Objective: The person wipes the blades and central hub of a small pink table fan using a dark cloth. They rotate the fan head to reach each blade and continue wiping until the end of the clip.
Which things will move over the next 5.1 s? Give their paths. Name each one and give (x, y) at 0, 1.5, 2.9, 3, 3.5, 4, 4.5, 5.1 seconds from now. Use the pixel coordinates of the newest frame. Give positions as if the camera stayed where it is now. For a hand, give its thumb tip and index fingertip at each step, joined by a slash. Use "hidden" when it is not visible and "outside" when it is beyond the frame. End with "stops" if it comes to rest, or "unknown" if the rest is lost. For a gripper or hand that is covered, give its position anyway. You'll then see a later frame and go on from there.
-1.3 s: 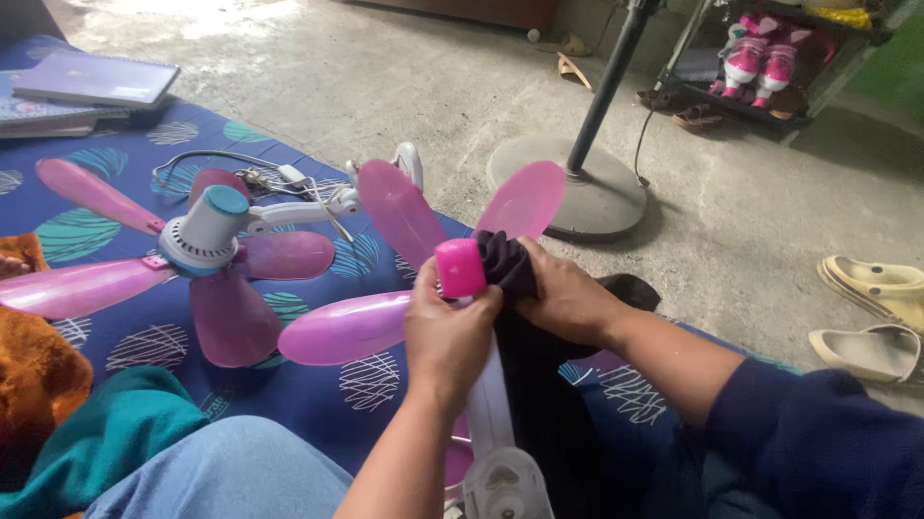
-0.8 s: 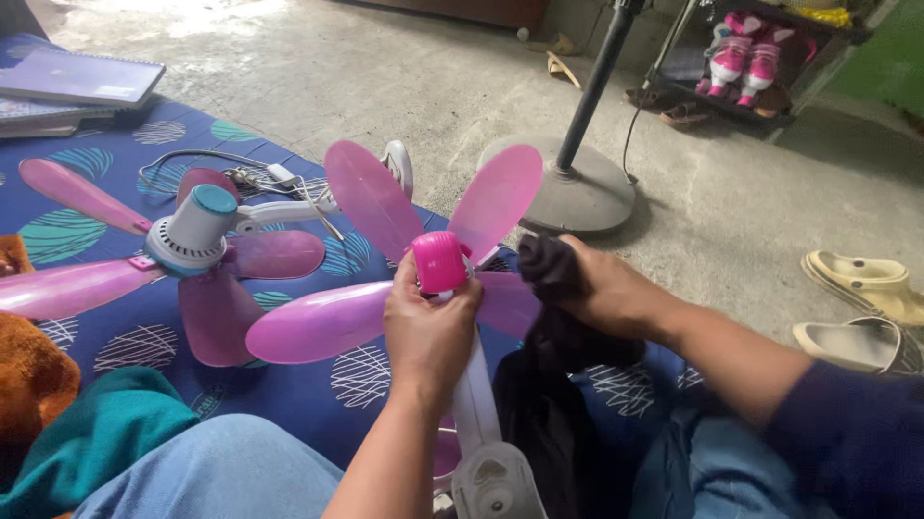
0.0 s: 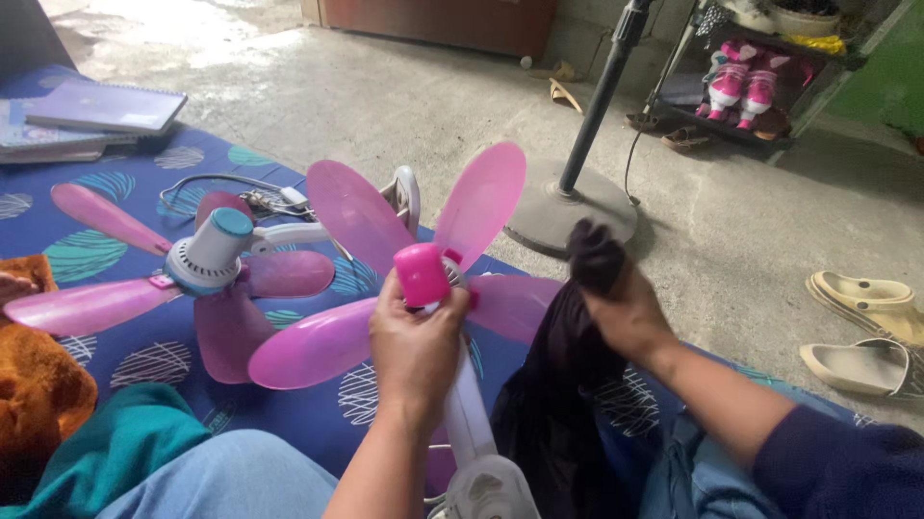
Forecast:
small pink fan with pink motor cap: (423, 280) (485, 281) (515, 271) (527, 274) (528, 279) (526, 272) (507, 276) (472, 247)
dark cloth: (569, 346) (596, 282) (654, 252) (646, 238) (615, 259) (614, 251) (590, 218) (610, 246)
left hand: (465, 288)/(448, 262) (517, 296)/(510, 290) (553, 299)/(556, 281) (558, 304)/(561, 283) (563, 304)/(554, 285) (555, 292)/(547, 269) (544, 298)/(537, 270) (509, 265)/(497, 238)
right hand: (577, 281)/(592, 251) (567, 295)/(545, 298) (650, 229)/(647, 218) (628, 236)/(623, 219) (608, 201)/(601, 201) (628, 185)/(622, 196) (583, 187)/(577, 180) (649, 225)/(638, 194)

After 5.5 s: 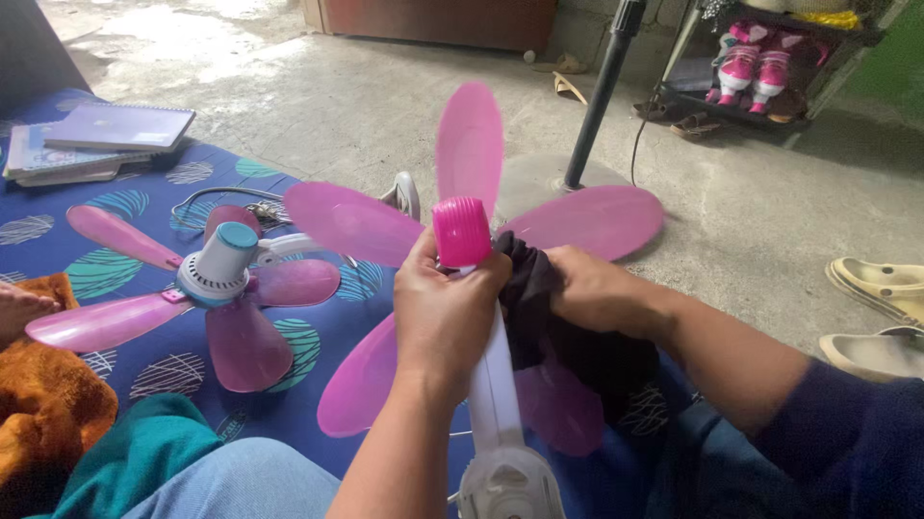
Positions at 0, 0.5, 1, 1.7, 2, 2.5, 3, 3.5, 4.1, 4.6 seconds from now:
small pink fan with pink motor cap: (462, 241) (458, 238) (449, 218) (439, 228) (437, 228) (452, 216) (438, 226) (446, 233) (458, 240) (474, 258)
dark cloth: (541, 317) (530, 301) (538, 317) (528, 305) (551, 353) (579, 281) (623, 321) (672, 263) (537, 243) (578, 241)
left hand: (498, 261)/(492, 241) (499, 250)/(486, 235) (491, 226)/(477, 210) (486, 235)/(475, 232) (481, 236)/(475, 233) (492, 227)/(481, 205) (480, 234)/(467, 225) (487, 230)/(473, 232) (488, 251)/(474, 251) (503, 263)/(490, 261)
right hand: (531, 303)/(509, 297) (522, 287)/(517, 268) (526, 325)/(512, 305) (506, 309)/(497, 304) (514, 374)/(498, 344) (589, 280)/(588, 283) (614, 301)/(592, 288) (711, 236)/(671, 228) (529, 275)/(515, 263) (565, 279)/(555, 262)

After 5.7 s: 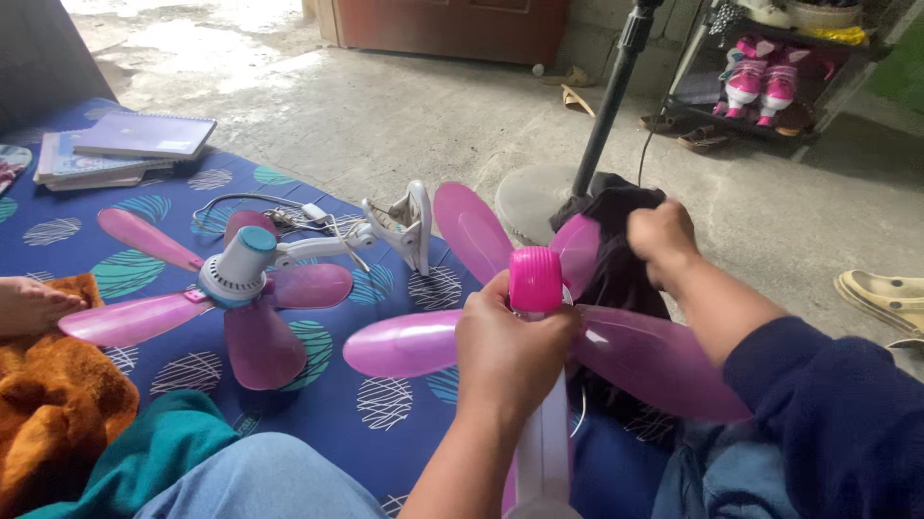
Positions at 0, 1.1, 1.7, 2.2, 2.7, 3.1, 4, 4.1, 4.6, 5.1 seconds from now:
small pink fan with pink motor cap: (536, 287) (572, 287) (555, 315) (532, 327) (568, 340) (561, 342) (556, 352) (553, 349) (549, 347) (555, 354)
dark cloth: (614, 238) (595, 170) (553, 175) (570, 175) (549, 124) (538, 139) (587, 145) (554, 149) (583, 148) (564, 167)
left hand: (565, 307)/(553, 299) (606, 303)/(582, 273) (570, 331)/(555, 299) (505, 226)/(496, 242) (523, 222)/(524, 230) (524, 216)/(529, 222) (523, 225)/(530, 236) (525, 227)/(526, 236) (519, 223)/(527, 230) (511, 229)/(522, 238)
right hand: (635, 231)/(661, 215) (602, 168)/(601, 151) (549, 173)/(537, 160) (556, 136)/(544, 131) (533, 148)/(520, 129) (545, 156)/(536, 116) (559, 126)/(554, 116) (553, 161)/(537, 119) (569, 123)/(552, 116) (540, 158)/(527, 149)

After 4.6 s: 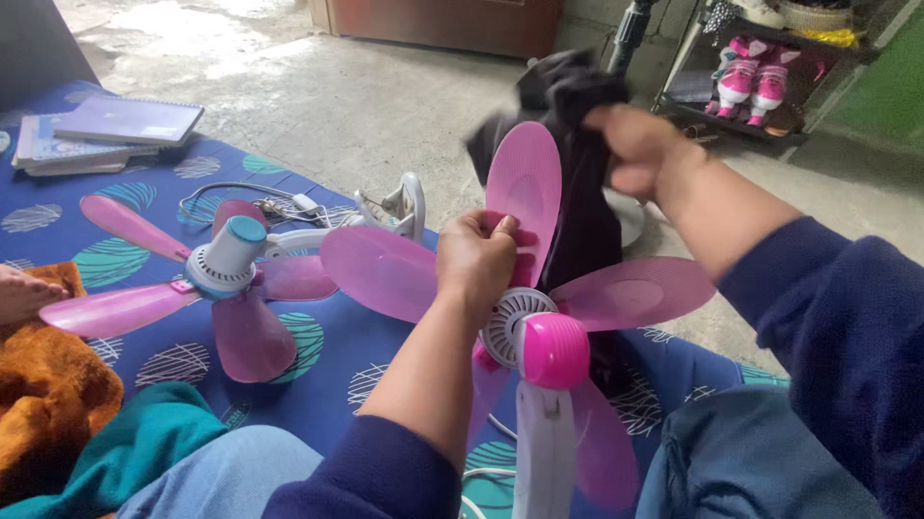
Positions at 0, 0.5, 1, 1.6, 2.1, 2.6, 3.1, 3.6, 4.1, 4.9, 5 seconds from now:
small pink fan with pink motor cap: (543, 342) (549, 348) (546, 340) (546, 315) (530, 320) (542, 325) (565, 324) (553, 332) (558, 337) (535, 344) (540, 345)
dark cloth: (577, 144) (558, 163) (552, 161) (612, 131) (544, 256) (546, 250) (533, 244) (504, 265) (509, 260) (558, 289) (563, 287)
left hand: (514, 219)/(522, 225) (506, 224)/(517, 233) (500, 220)/(509, 226) (490, 192)/(500, 194) (484, 199)/(492, 204) (492, 195)/(498, 200) (504, 204)/(509, 189) (502, 230)/(497, 230) (464, 278)/(481, 264) (495, 226)/(498, 231) (495, 225)/(498, 230)
right hand: (564, 119)/(548, 112) (535, 154)/(522, 145) (553, 172)/(536, 168) (591, 121)/(579, 101) (561, 297)/(538, 255) (569, 257)/(554, 224) (562, 262)/(564, 216) (507, 284)/(506, 247) (515, 290)/(509, 260) (561, 313)/(543, 284) (561, 315)/(534, 283)

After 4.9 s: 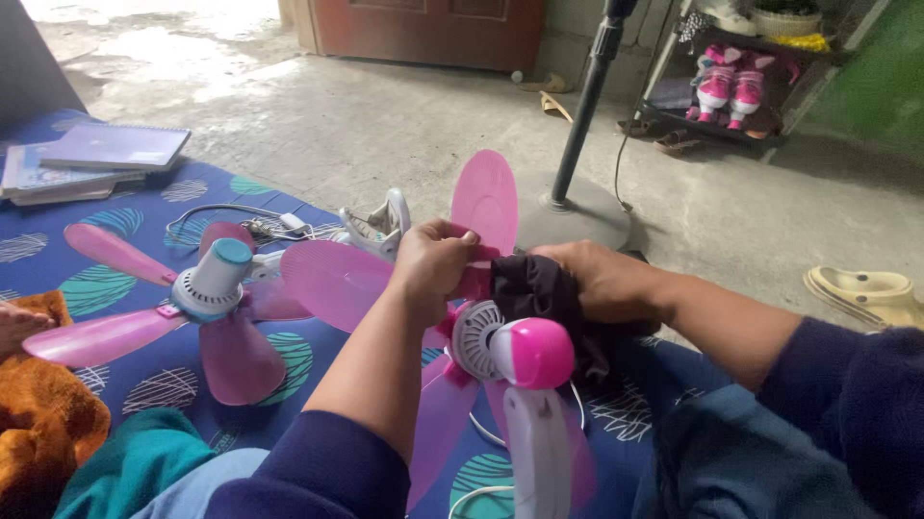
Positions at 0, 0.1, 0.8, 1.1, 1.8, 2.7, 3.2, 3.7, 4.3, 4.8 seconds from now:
small pink fan with pink motor cap: (520, 347) (525, 348) (527, 338) (515, 329) (521, 335) (520, 339) (521, 341) (523, 339) (516, 335) (493, 330)
dark cloth: (540, 291) (543, 289) (547, 252) (585, 233) (553, 279) (555, 280) (552, 279) (568, 271) (625, 239) (623, 250)
left hand: (476, 231)/(480, 236) (476, 231)/(480, 235) (469, 223)/(473, 227) (458, 215)/(460, 218) (463, 219)/(467, 222) (467, 218)/(472, 220) (468, 220)/(473, 222) (473, 211)/(475, 217) (454, 212)/(463, 214) (437, 211)/(447, 214)
right hand: (543, 315)/(525, 287) (542, 317)/(515, 286) (551, 261)/(546, 234) (583, 244)/(571, 217) (554, 290)/(537, 269) (540, 282)/(547, 276) (550, 286)/(546, 277) (572, 279)/(556, 269) (623, 230)/(604, 227) (629, 231)/(612, 219)

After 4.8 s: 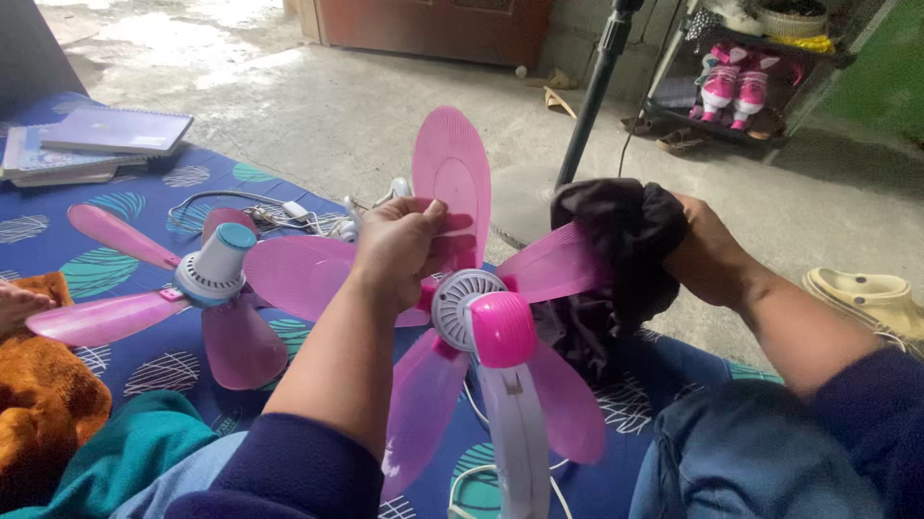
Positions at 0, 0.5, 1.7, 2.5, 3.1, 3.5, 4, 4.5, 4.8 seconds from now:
small pink fan with pink motor cap: (494, 323) (495, 313) (460, 350) (496, 343) (494, 343) (495, 333) (503, 352) (506, 346) (540, 349)
dark cloth: (624, 245) (618, 206) (529, 164) (546, 140) (554, 182) (531, 219) (607, 115) (628, 131) (482, 209)
left hand: (440, 203)/(450, 207) (425, 208)/(433, 209) (484, 212)/(483, 223) (485, 195)/(489, 203) (490, 192)/(496, 196) (485, 172)/(495, 185) (493, 190)/(504, 196) (456, 195)/(465, 201) (484, 191)/(483, 184)
right hand: (630, 227)/(614, 215) (614, 202)/(608, 185) (517, 173)/(508, 151) (534, 159)/(522, 145) (553, 215)/(538, 206) (545, 250)/(530, 236) (627, 66)/(598, 69) (677, 49)/(623, 55) (486, 195)/(480, 137)

